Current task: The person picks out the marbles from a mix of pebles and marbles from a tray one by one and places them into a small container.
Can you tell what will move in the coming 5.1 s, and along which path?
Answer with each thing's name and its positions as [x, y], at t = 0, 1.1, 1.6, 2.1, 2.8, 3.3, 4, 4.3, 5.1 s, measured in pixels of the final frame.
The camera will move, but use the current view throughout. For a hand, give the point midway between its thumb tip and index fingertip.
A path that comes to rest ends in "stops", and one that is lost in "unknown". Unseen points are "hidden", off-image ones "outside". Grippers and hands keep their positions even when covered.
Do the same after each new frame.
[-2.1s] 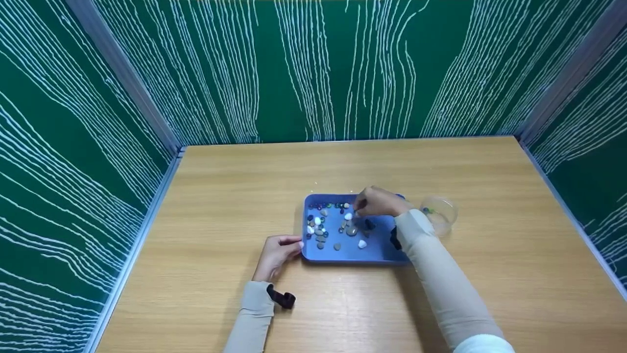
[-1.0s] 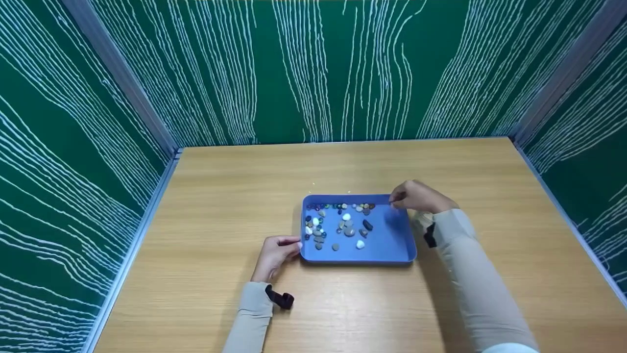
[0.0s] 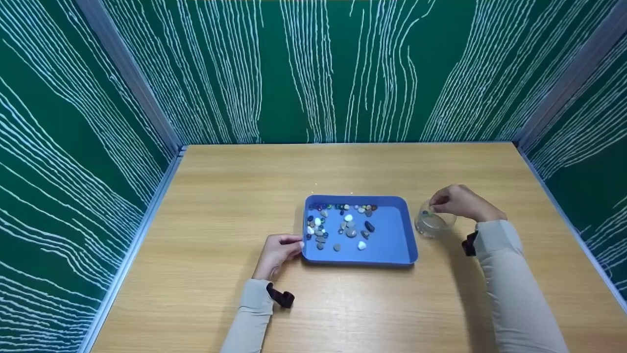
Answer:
right hand: [444, 206] [446, 206] [447, 207] [442, 205] [423, 198] [404, 197] [368, 199] [355, 202] [336, 213]

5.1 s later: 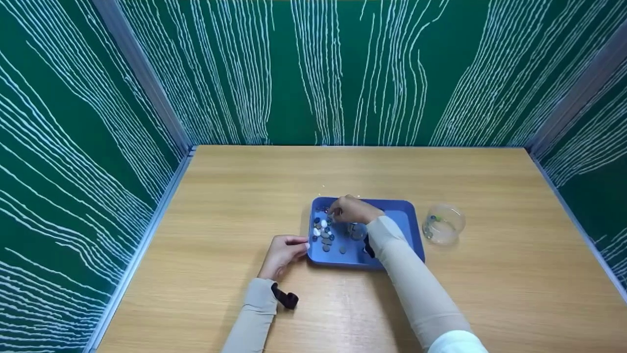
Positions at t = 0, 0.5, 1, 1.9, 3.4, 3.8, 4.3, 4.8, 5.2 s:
pale glass marble: [329, 221] [328, 221] [330, 221] [347, 218] [399, 208] [415, 209] [430, 211] [433, 213] hidden
right hand: [342, 216] [340, 220] [343, 222] [359, 216] [410, 205] [427, 206] [442, 209] [449, 211] [449, 211]

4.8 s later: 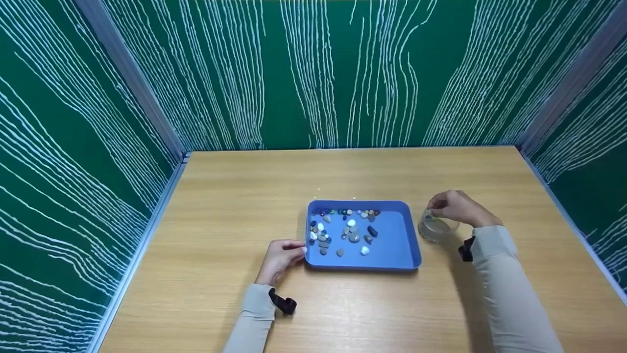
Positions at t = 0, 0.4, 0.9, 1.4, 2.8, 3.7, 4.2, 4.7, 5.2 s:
right hand: [443, 210] [443, 211] [431, 207] [412, 206] [355, 215] [340, 228] [341, 237] stops

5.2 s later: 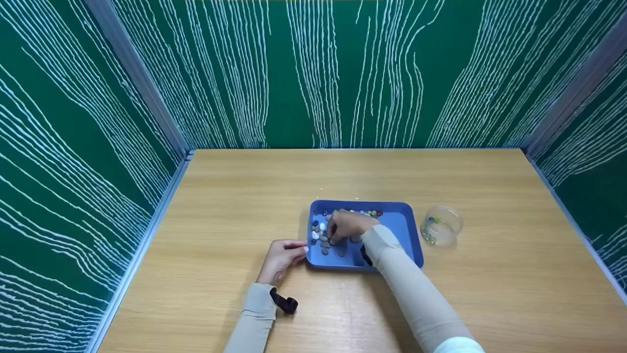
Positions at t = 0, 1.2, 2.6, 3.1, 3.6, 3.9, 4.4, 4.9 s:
greenish glass marble: [330, 240] [350, 229] [406, 219] [425, 217] [439, 219] [443, 221] [445, 223] hidden
right hand: [343, 240] [362, 227] [418, 217] [438, 217] [452, 217] [456, 219] stops

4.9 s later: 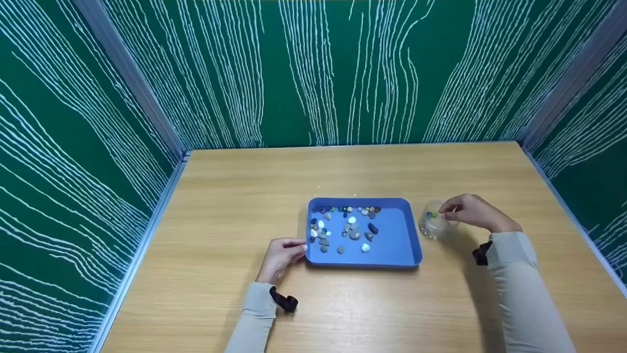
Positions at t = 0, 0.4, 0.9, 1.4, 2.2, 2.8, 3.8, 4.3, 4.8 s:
right hand: [454, 214] [452, 212] [441, 207] [420, 202] [385, 197] [365, 201] [351, 206] [351, 212] [350, 218]

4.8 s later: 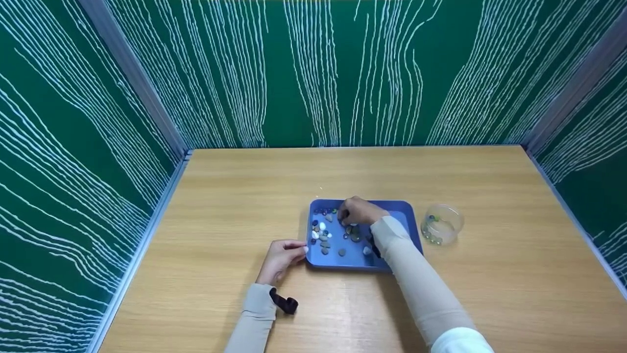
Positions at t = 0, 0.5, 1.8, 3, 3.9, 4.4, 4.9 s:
green glass marble: [340, 219] [342, 220] [373, 213] [426, 208] [440, 210] hidden hidden
right hand: [352, 220] [354, 221] [385, 212] [439, 207] [453, 210] [452, 210] [446, 209]

